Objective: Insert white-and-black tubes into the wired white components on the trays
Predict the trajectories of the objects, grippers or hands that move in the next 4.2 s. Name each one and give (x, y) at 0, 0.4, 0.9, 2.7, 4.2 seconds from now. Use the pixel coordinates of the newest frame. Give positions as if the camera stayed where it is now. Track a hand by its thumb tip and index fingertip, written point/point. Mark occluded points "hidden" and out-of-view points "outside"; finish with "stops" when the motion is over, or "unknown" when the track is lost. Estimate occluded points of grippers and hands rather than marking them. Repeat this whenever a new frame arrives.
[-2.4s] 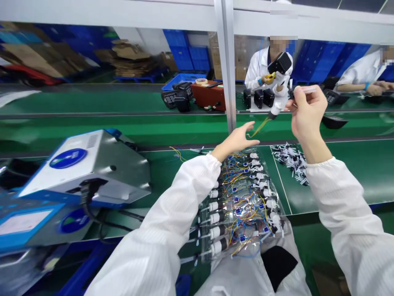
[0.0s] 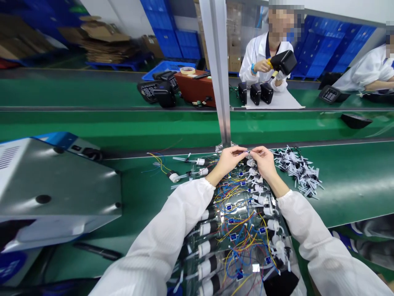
right hand: (250, 153)/(252, 151) (250, 153)/(253, 153) (250, 155)/(252, 154) outside (234, 265)/(232, 267)

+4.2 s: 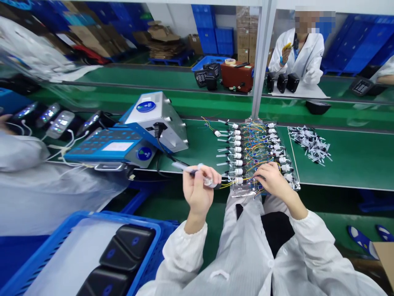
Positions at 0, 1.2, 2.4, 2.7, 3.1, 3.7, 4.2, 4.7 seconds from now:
white-and-black wired pump assembly: (207, 180) (236, 161) (248, 146) (249, 152) (250, 153) (241, 141) (255, 152) (244, 119)
left hand: (204, 171)/(204, 173) (244, 155)/(240, 158) (262, 141)/(258, 143) (263, 147)/(257, 152) (266, 150)/(258, 155) (255, 137)/(248, 140) (270, 151)/(264, 151) (237, 89)/(233, 106)
right hand: (255, 176)/(254, 177) (267, 171)/(264, 172) (268, 151)/(267, 154) (269, 151)/(268, 153) (272, 150)/(271, 151) (278, 149)/(278, 150) (280, 147)/(280, 152) (280, 143)/(277, 148)

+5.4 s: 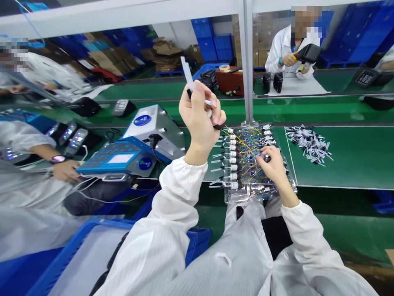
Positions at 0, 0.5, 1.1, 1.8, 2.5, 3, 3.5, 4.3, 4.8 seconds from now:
white-and-black wired pump assembly: (212, 120) (223, 110) (206, 119) (227, 132) (191, 80) (193, 92) (244, 163) (245, 158) (198, 134)
left hand: (186, 74)/(209, 97) (211, 53)/(224, 82) (187, 74)/(201, 96) (215, 86)/(226, 115) outside/(147, 29) (160, 13)/(185, 67) (258, 164)/(263, 159) (261, 156)/(259, 158) (154, 71)/(182, 103)
right hand: (258, 156)/(262, 159) (253, 154)/(257, 149) (262, 151)/(261, 154) (256, 151)/(257, 155) (271, 147)/(272, 146) (255, 167)/(258, 165) (259, 166)/(263, 163) (264, 162)/(265, 162) (240, 174)/(240, 162)

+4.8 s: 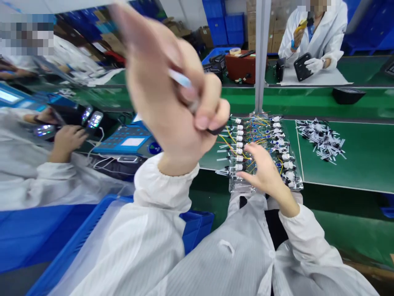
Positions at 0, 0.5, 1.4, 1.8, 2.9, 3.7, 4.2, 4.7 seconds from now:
white-and-black wired pump assembly: (206, 119) (169, 199) (233, 185) stops
right hand: (246, 166)/(247, 154) (304, 164)/(307, 164) (245, 192)/(242, 191) (236, 188)/(232, 184) (233, 185)/(234, 185) (237, 188)/(237, 189) (238, 188)/(238, 190) (245, 186)/(240, 183)

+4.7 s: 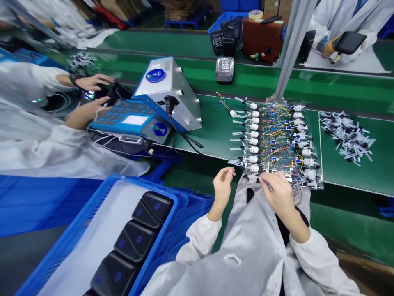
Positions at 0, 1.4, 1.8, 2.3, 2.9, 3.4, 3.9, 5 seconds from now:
white-and-black wired pump assembly: (254, 169) (159, 134) (172, 145) (188, 158) (212, 178) (272, 201) (270, 200) (270, 198)
left hand: (232, 170)/(234, 170) (63, 132)/(116, 136) unknown
right hand: (263, 182)/(257, 178) (297, 136)/(296, 137) (325, 130)/(328, 131) (212, 184)/(216, 139) (381, 192)/outside (279, 208)/(280, 194) (276, 203)/(277, 202) (275, 201)/(274, 202)

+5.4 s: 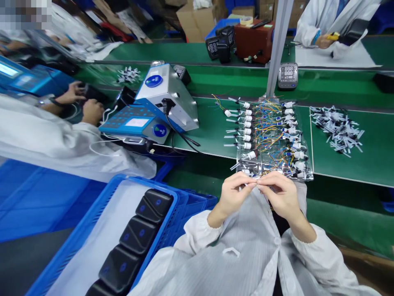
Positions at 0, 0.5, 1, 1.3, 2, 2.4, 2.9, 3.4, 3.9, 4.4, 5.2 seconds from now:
white-and-black wired pump assembly: (257, 186) (258, 192) (265, 174) (257, 155) (243, 162) (246, 163) stops
white-and-black wired pump assembly: (252, 155) (252, 155) (251, 155) (248, 146) (241, 127) (241, 131) (243, 129) (266, 129) (255, 103) (259, 111) (234, 59)
white-and-black wired pump assembly: (247, 146) (247, 146) (247, 146) (247, 146) (247, 146) (247, 146) (247, 146) (247, 146) (256, 134) (258, 137) (351, 88)
left hand: (256, 186)/(257, 183) (257, 195)/(254, 194) (256, 159)/(256, 151) (252, 148)/(254, 143) (246, 128)/(249, 126) (245, 132)/(248, 128) (248, 130)/(249, 129) (275, 128)/(275, 131) (266, 98)/(263, 102) (266, 106)/(266, 110) outside
right hand: (259, 187)/(258, 187) (257, 194)/(256, 195) (285, 175)/(284, 170) (275, 148)/(275, 142) (243, 160)/(240, 162) (276, 135)/(278, 134) (279, 134)/(278, 131) (280, 132)/(280, 131) (287, 109)/(290, 108) (293, 103)/(294, 108) outside

